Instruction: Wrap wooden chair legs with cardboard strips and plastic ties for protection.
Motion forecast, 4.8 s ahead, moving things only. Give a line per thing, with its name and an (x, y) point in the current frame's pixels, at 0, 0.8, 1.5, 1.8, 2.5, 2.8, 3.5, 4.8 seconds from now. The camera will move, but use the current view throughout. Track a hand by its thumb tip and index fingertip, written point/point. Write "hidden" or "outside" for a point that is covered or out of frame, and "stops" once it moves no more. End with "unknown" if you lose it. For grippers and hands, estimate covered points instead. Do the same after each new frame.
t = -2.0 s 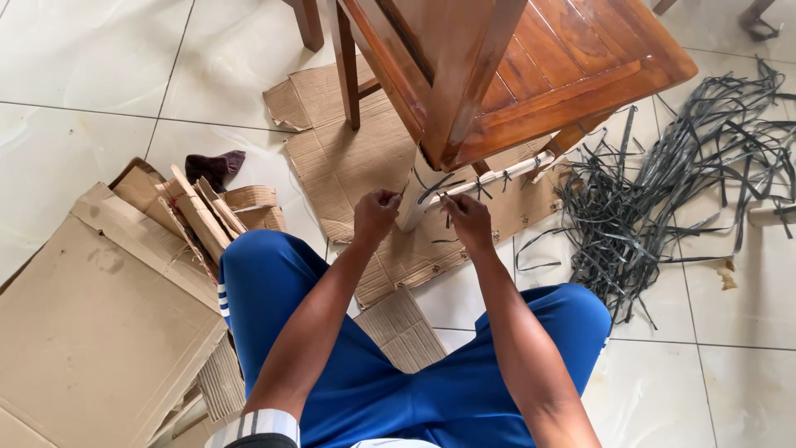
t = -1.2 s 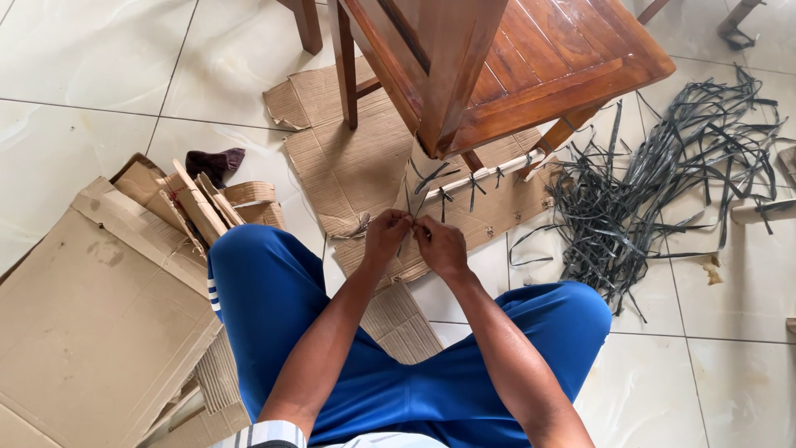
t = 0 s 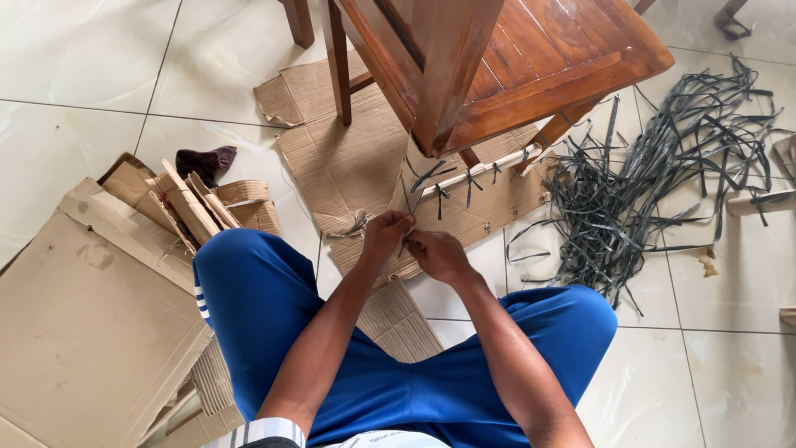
dark plastic tie: (407, 224) (410, 217) (409, 205) (408, 203) (408, 209) (412, 198) (413, 192) (409, 200)
left hand: (415, 221)/(413, 223) (410, 232)/(413, 221) (382, 188)/(404, 196) (394, 193)/(404, 199) (405, 214)/(405, 208) (398, 208)/(396, 206) (387, 194)/(387, 195) (401, 210)/(406, 202)
right hand: (412, 246)/(409, 246) (415, 212)/(413, 206) (414, 209)/(409, 206) (415, 207)/(411, 207) (421, 213)/(410, 204) (430, 200)/(428, 197) (436, 198)/(436, 196) (416, 202)/(409, 194)

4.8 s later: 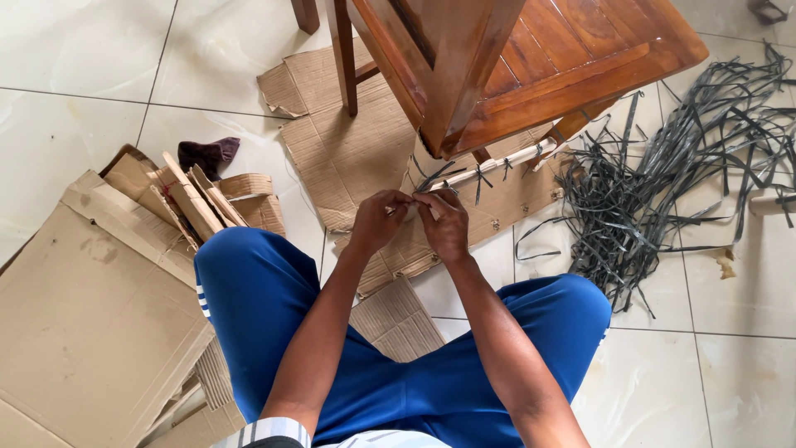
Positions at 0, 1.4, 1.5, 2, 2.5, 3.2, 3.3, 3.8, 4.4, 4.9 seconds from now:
left hand: (404, 210)/(409, 201) (411, 195)/(413, 198) (411, 195)/(411, 197) (408, 191)/(410, 199) (404, 190)/(404, 196) (401, 185)/(400, 187) (401, 183)/(400, 185) (407, 178)/(406, 179) (413, 180)/(410, 180) (399, 185)/(408, 184)
right hand: (419, 202)/(412, 194) (411, 207)/(408, 202) (412, 208)/(409, 202) (416, 201)/(420, 198) (414, 203)/(411, 196) (413, 209)/(416, 202) (415, 209)/(417, 203) (417, 213)/(418, 213) (413, 218)/(415, 216) (422, 234)/(421, 231)

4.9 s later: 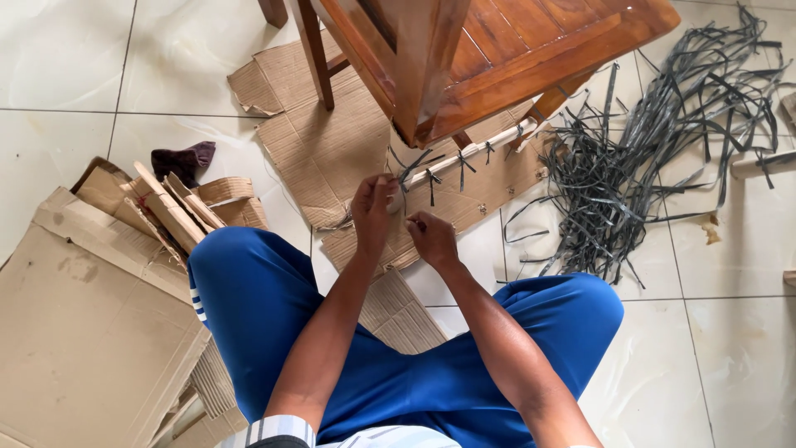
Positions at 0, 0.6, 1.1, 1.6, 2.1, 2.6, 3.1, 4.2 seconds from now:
dark plastic tie: (506, 223) (506, 223) (506, 223) (499, 235) (446, 222) (427, 235) (434, 233) (425, 236)
left hand: (381, 178)/(390, 176) (433, 261)/(432, 257) (445, 291)/(442, 291) (443, 285)/(441, 283) (428, 246)/(424, 247) (430, 249)/(427, 244) (426, 246)/(428, 232) (419, 221)/(418, 218)
right hand: (409, 225)/(408, 222) (438, 252)/(439, 249) (493, 257)/(505, 250) (489, 259)/(499, 249) (433, 263)/(425, 264) (443, 235)/(439, 238) (431, 240)/(435, 238) (428, 254)/(429, 246)

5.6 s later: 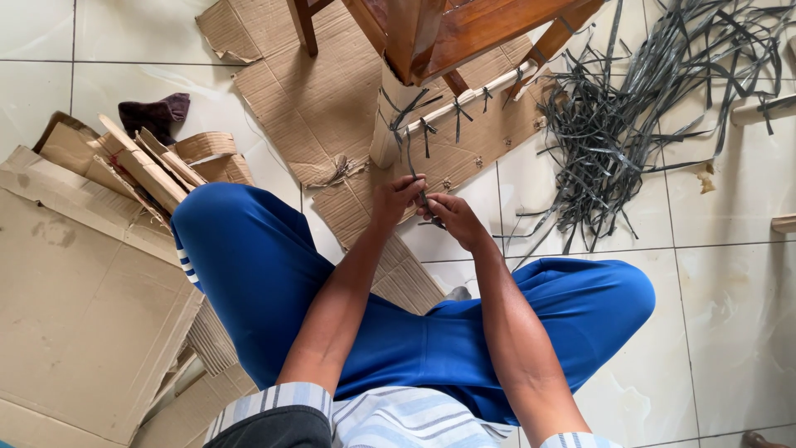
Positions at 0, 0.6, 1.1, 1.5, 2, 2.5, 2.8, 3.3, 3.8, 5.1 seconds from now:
dark plastic tie: (420, 192) (423, 191) (424, 191) (434, 188) (444, 184) (431, 187) (431, 190) (431, 189) (429, 190) (334, 161)
left hand: (425, 183)/(423, 177) (427, 183)/(426, 176) (427, 183)/(427, 175) (431, 187)/(423, 180) (431, 192)/(428, 196) (427, 186)/(425, 191) (427, 191)/(425, 189) (427, 194)/(425, 190) (425, 193)/(423, 192) (333, 169)/(335, 175)
right hand: (430, 201)/(419, 200) (431, 199)/(423, 197) (429, 202)/(422, 198) (432, 201)/(432, 197) (435, 199)/(437, 198) (434, 194)/(431, 194) (435, 195)/(434, 191) (435, 194)/(433, 191) (431, 194)/(431, 192) (532, 185)/(531, 190)

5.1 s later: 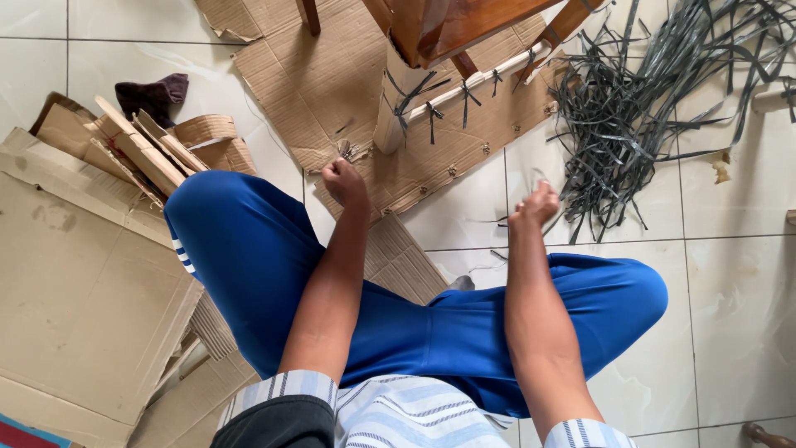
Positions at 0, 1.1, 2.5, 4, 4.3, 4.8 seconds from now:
dark plastic tie: (342, 152) (440, 176) (409, 172) (376, 154) (387, 153) (397, 177)
thin dark plastic strand: (537, 199) (431, 221) (445, 306) stops
left hand: (341, 160)/(343, 167) (413, 191)/(407, 182) (377, 129)/(373, 92) (374, 170)/(371, 168) (383, 165)/(377, 164) (400, 182)/(398, 181)
right hand: (547, 180)/(545, 185) (474, 158)/(473, 163) (413, 140)/(414, 136) (412, 161)/(413, 164) (416, 175)/(415, 178) (401, 195)/(399, 196)

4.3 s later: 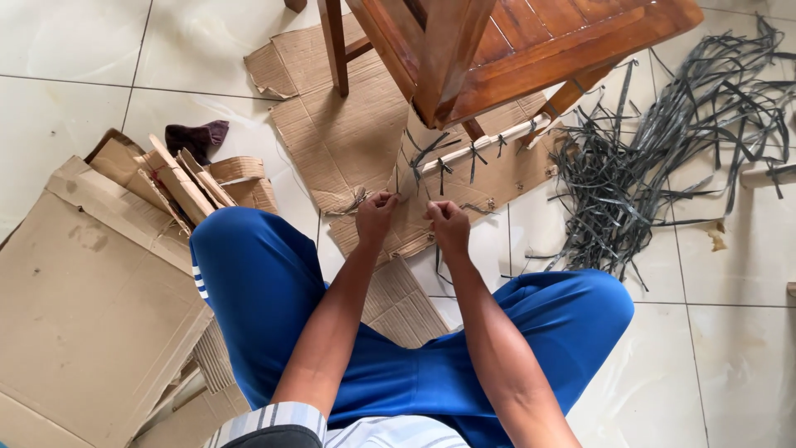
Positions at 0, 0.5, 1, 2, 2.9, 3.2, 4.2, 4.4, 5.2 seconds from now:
dark plastic tie: (404, 187) (412, 208) (409, 214) (407, 213) (408, 209) (409, 207) (405, 203) (405, 198) (405, 195)
left hand: (400, 198)/(395, 198) (414, 213)/(413, 213) (414, 221)/(410, 218) (404, 235)/(407, 226) (386, 192)/(398, 195) (384, 191)/(402, 201) (389, 212)/(389, 207) (383, 210)/(382, 208) (375, 201)/(373, 200)
right hand: (429, 204)/(428, 208) (415, 221)/(413, 222) (425, 221)/(422, 214) (416, 220)/(407, 209) (413, 215)/(410, 213) (413, 211)/(412, 211) (424, 209)/(419, 201) (430, 202)/(429, 197) (432, 207)/(430, 201)

